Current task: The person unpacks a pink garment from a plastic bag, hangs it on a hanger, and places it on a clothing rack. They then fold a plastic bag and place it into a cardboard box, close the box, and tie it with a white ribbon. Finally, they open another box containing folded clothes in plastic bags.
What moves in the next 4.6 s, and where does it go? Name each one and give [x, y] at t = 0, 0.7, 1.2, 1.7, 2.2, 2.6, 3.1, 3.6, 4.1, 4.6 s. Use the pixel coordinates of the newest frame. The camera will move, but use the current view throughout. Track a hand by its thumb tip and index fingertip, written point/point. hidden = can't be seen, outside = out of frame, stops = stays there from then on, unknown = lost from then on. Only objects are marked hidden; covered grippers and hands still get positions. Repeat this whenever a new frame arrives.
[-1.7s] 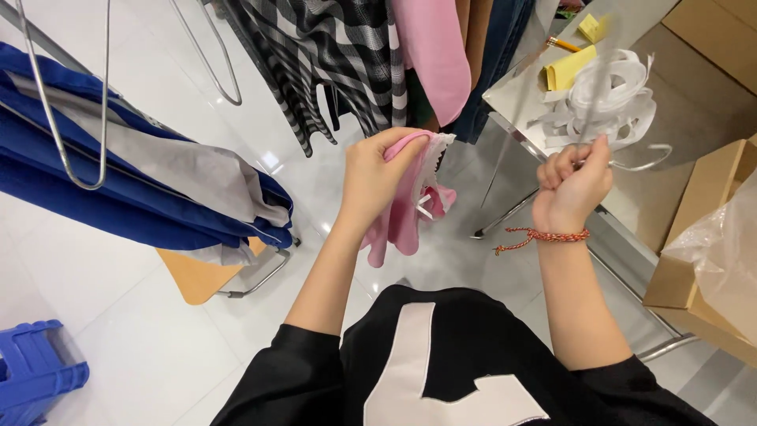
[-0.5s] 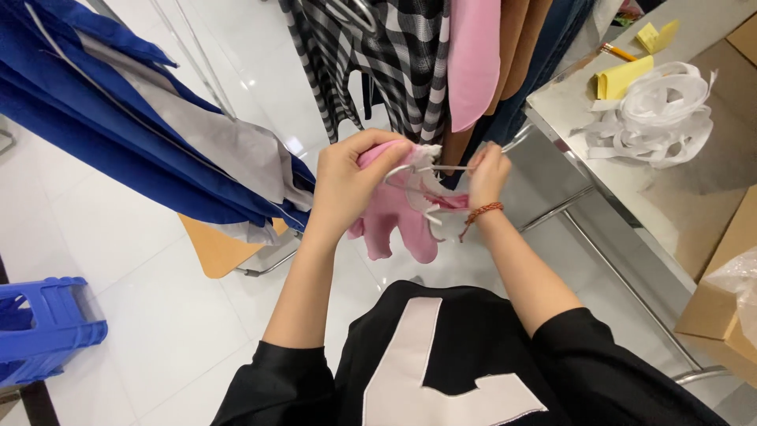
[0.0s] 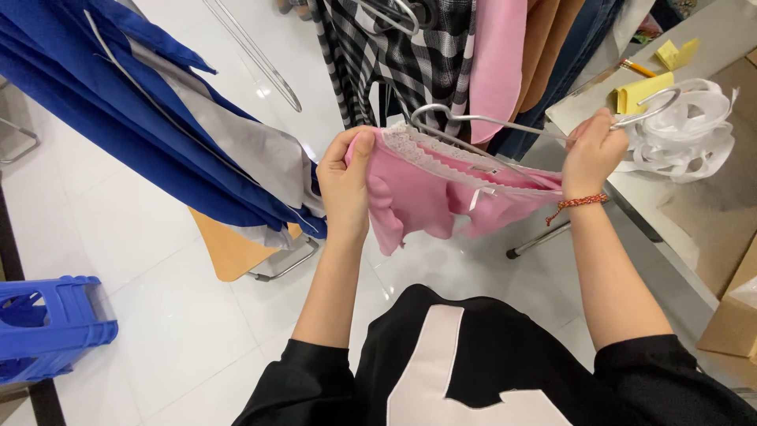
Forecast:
pink lace-trimmed top: [444, 192] [469, 189] [471, 182] [482, 200] [507, 190] [469, 188] [467, 197] [451, 194] [486, 160] [395, 36]
silver wire hanger: [520, 130] [529, 137] [523, 132] [517, 139] [483, 144] [466, 145] [465, 147] [469, 105] [490, 43] outside
bunch of empty hangers: [384, 14] [384, 14] [384, 14] [384, 14] [384, 14] [384, 14] [384, 14] [384, 14] outside outside
left hand: [367, 133]/[379, 136] [388, 127]/[396, 128] [375, 125]/[381, 125] [412, 132]/[411, 127] [423, 159]/[424, 157] [391, 159]/[391, 166] [389, 158]/[391, 166] [384, 118]/[391, 108] outside [341, 31]/[342, 24]
right hand: [606, 112]/[574, 146] [628, 107]/[586, 138] [624, 104]/[581, 137] [582, 90]/[563, 125] [481, 110]/[490, 131] [583, 147]/[572, 151] [546, 135]/[540, 139] [588, 147]/[572, 133] [596, 108]/[591, 94] outside

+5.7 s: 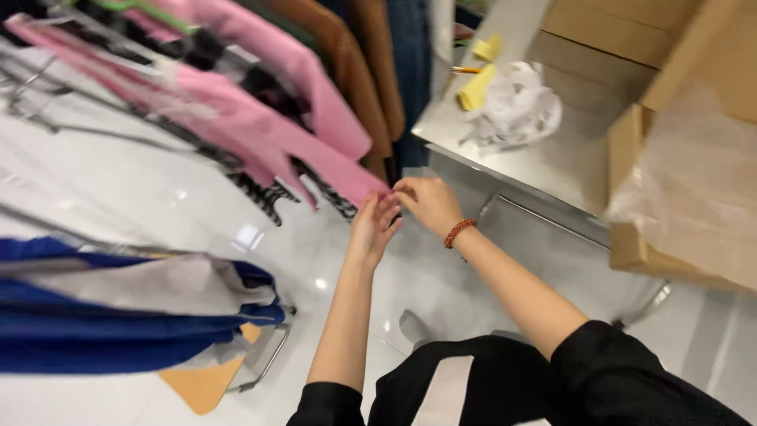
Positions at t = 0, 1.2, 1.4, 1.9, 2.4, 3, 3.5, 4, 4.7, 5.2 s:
pink lace-trimmed top: [242, 124] [536, 260] stops
clear plastic bag: [692, 183] outside outside outside outside outside outside outside outside outside
left hand: [376, 196]/[380, 194] outside [714, 267]/[707, 264] [634, 273]/[619, 267] [642, 299]/[613, 294] [636, 289]/[623, 299] [601, 276]/[601, 287] [594, 274]/[595, 277] [660, 264]/[643, 262] [641, 256]/[639, 263]
right hand: [398, 193]/[397, 191] outside outside outside outside outside outside outside outside outside

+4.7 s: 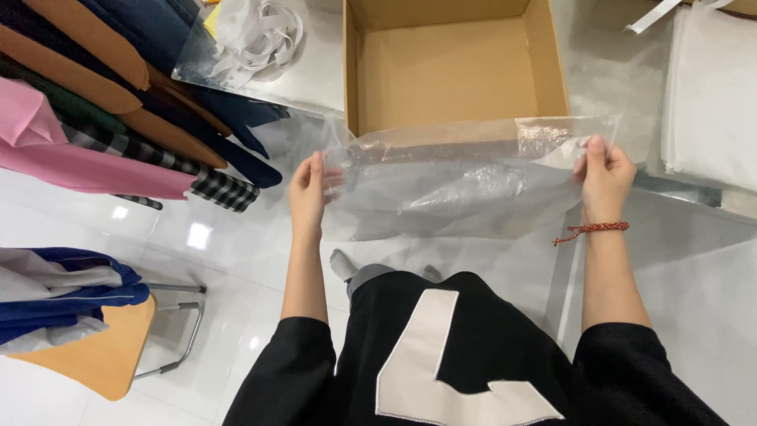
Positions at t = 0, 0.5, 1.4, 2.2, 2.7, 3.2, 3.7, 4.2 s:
clear plastic bag: [461, 178] [461, 169] [519, 117] [362, 103] [384, 125] [370, 123] [413, 93] [391, 91]
left hand: [316, 154]/[332, 157] [319, 152]/[326, 159] [450, 124]/[445, 133] [259, 97]/[270, 96] [320, 168]/[319, 168] [285, 164]/[285, 157] [263, 84]/[274, 82] [299, 70]/[267, 37]
right hand: [595, 133]/[580, 150] [601, 121]/[589, 132] [533, 92]/[544, 40] [533, 123]/[529, 125] [481, 96]/[491, 94] [451, 84]/[451, 79] [570, 8]/[558, 7] [472, 41]/[477, 24]

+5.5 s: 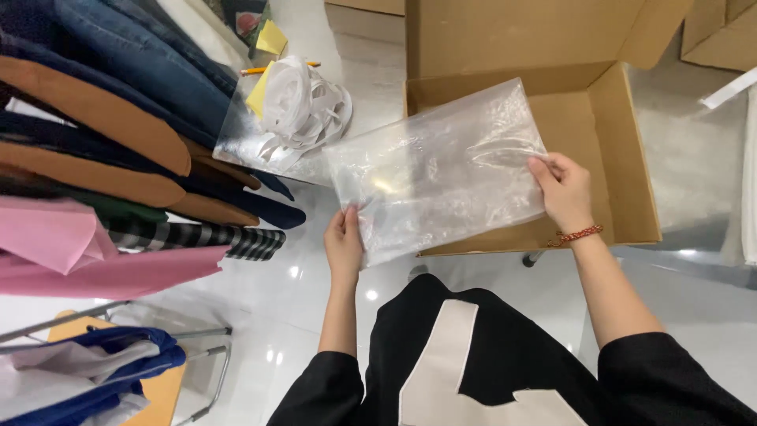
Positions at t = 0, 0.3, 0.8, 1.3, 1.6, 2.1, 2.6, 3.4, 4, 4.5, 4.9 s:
clear plastic bag: [438, 172] [544, 176] outside outside outside outside outside outside stops
left hand: [350, 209]/[354, 203] [424, 172]/[432, 175] outside [731, 179]/[712, 179] [743, 182]/[724, 179] outside outside outside outside outside outside
right hand: [532, 161]/[532, 161] [664, 207]/[659, 215] outside outside outside outside outside outside outside outside outside

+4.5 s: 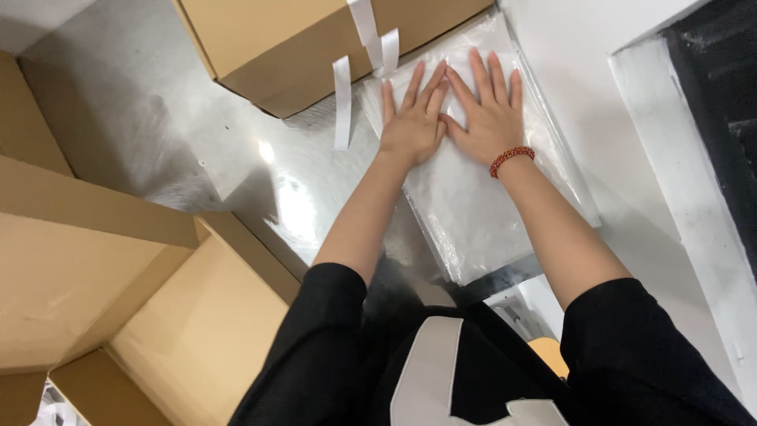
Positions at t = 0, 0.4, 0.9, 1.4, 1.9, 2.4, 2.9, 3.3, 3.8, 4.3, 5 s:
cardboard box with hinged lid: [154, 308] [154, 308] [154, 308] [154, 308] [154, 308] [154, 308] [154, 308] [154, 308] [204, 308] [179, 315] [213, 323]
left hand: [441, 117]/[443, 80] [470, 118]/[464, 74] [474, 119]/[469, 74] [473, 121]/[469, 76] [467, 120]/[469, 78] [466, 126]/[465, 92] [427, 236]/[413, 199] [208, 351]/[184, 343] outside outside/[151, 423] outside
right hand: [442, 117]/[448, 68] [433, 175]/[472, 98] [451, 242]/[487, 165] [492, 189]/[509, 149] [454, 90]/[475, 53] [469, 210]/[526, 172] [452, 230]/[515, 180] [302, 234]/[293, 219] [100, 205]/[106, 159] [171, 319]/[177, 272] [375, 360]/[354, 346]

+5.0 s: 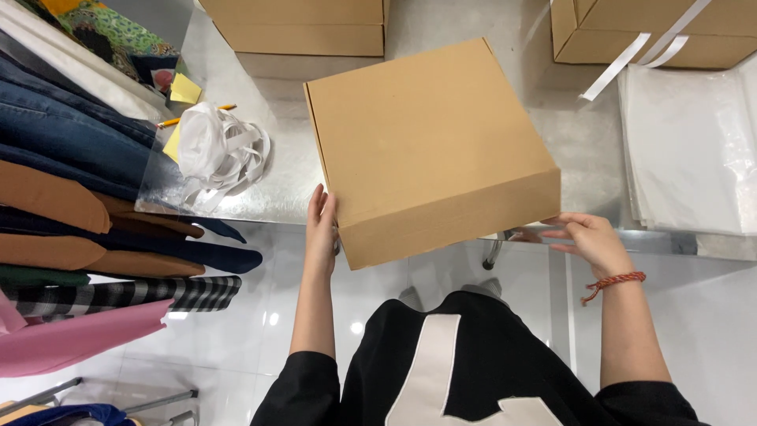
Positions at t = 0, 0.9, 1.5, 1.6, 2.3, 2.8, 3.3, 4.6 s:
cardboard box with hinged lid: [432, 154] [428, 149] [472, 97] [467, 95] [460, 105] [462, 105] [520, 106] outside
left hand: [330, 195]/[320, 186] [301, 205]/[326, 198] [278, 172]/[285, 136] [283, 170]/[283, 137] [285, 152]/[300, 119] [276, 150]/[267, 120] [350, 151]/[343, 131] [80, 19]/outside
right hand: [570, 229]/[543, 220] [582, 152]/[553, 163] [620, 98]/[655, 51] [619, 98]/[665, 56] [662, 86]/[647, 71] [664, 76]/[653, 50] [689, 97]/[658, 96] outside

